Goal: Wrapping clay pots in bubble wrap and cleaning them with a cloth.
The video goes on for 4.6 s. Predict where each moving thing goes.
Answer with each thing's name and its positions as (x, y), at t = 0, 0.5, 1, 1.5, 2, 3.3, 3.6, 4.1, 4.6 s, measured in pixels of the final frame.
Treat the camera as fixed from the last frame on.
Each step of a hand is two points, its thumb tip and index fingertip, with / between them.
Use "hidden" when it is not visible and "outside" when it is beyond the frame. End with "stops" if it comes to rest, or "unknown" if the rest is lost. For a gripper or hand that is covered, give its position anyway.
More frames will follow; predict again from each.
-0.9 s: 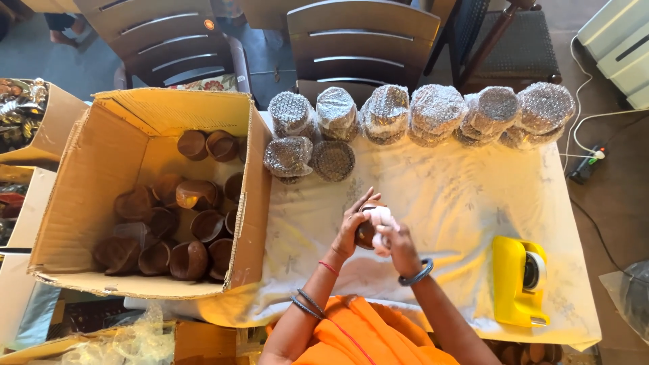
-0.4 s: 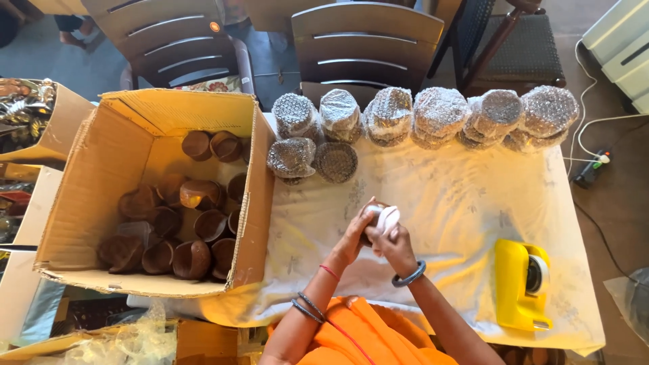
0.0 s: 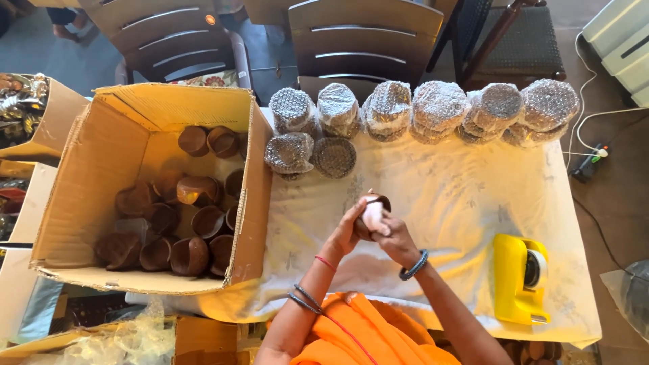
pale pink cloth: (374, 217) (375, 211) (373, 216) (375, 217) (377, 219) (390, 217) (367, 228) (389, 215) (372, 223)
left hand: (362, 199)/(377, 196) (358, 193)/(374, 192) (359, 195)/(369, 190) (364, 200)/(371, 194) (363, 200)/(375, 194) (350, 196)/(359, 187) (352, 195)/(360, 191) (346, 197)/(367, 197) (370, 211)/(376, 202)
right hand: (377, 225)/(373, 223) (373, 222)/(373, 204) (381, 226)/(374, 215) (377, 237)/(369, 223) (367, 233)/(374, 212) (386, 237)/(381, 233) (365, 248)/(359, 233) (390, 235)/(391, 222) (361, 244)/(366, 233)

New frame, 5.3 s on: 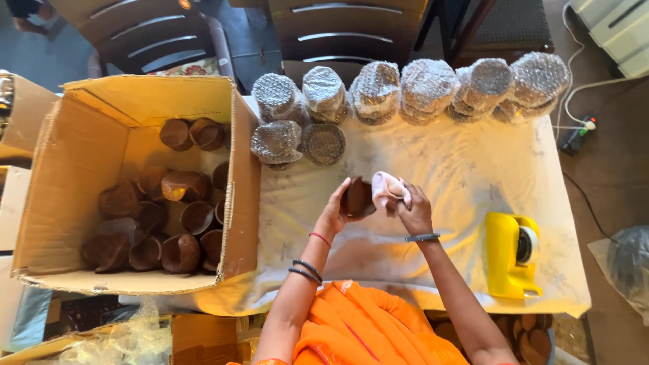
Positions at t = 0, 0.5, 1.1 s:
pale pink cloth: (388, 190) (374, 284) (384, 196)
left hand: (347, 181)/(359, 181) (356, 196)/(354, 194) (351, 198)/(360, 202)
right hand: (398, 201)/(399, 181) (382, 292)/(377, 274) (372, 220)/(370, 202)

